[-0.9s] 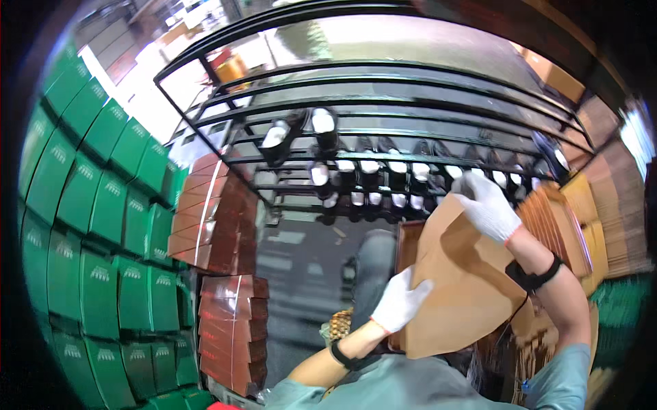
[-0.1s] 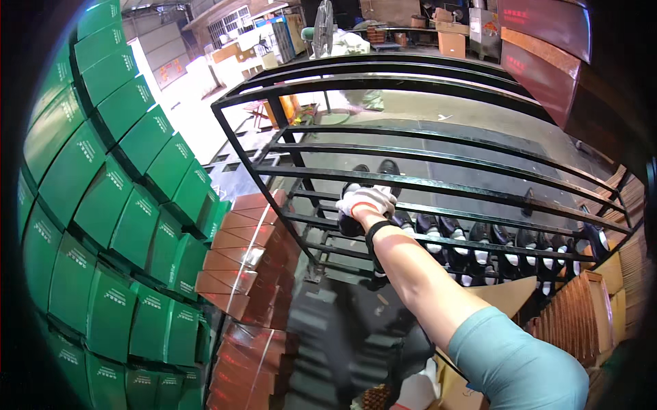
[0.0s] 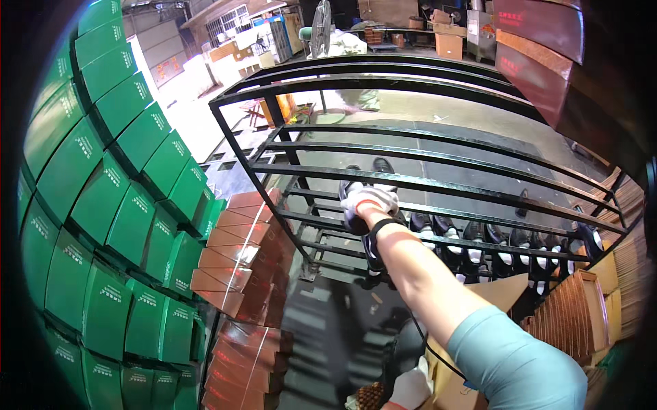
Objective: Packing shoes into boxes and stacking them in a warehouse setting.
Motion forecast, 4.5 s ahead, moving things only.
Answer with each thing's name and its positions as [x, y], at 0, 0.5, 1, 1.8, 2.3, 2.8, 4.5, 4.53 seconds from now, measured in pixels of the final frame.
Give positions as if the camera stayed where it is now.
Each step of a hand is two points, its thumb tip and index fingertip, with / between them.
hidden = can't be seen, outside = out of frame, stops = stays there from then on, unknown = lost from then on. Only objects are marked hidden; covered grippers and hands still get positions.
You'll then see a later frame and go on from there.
tan wrapping sheet: [491, 299] [429, 328] [533, 371] [465, 353] [470, 360] [475, 380] hidden hidden
black leather shoe: [384, 182] [510, 254] [603, 326] [500, 360] [533, 363] [507, 363] hidden hidden
black leather shoe: [353, 200] [527, 288] hidden hidden hidden hidden hidden hidden
brown shoe box: [450, 384] [450, 384] [450, 384] [450, 384] [450, 384] [478, 373] [474, 364] [474, 359]
orange-brown box lid: [592, 310] [592, 310] [592, 310] [592, 310] [592, 310] [592, 310] [479, 354] [478, 349]
left hand: [429, 374]/[423, 359] [402, 362]/[399, 370] [517, 409]/[496, 407] [497, 367]/[496, 363] [508, 391]/[483, 362] outside/[514, 404] [458, 329]/[451, 316] [460, 322]/[454, 306]
right hand: [346, 202]/[363, 196] [522, 259]/[520, 262] [608, 359]/[597, 340] [531, 392]/[556, 344] [558, 376]/[561, 359] [489, 316]/[504, 306] [500, 372]/[519, 336] [502, 378]/[519, 338]

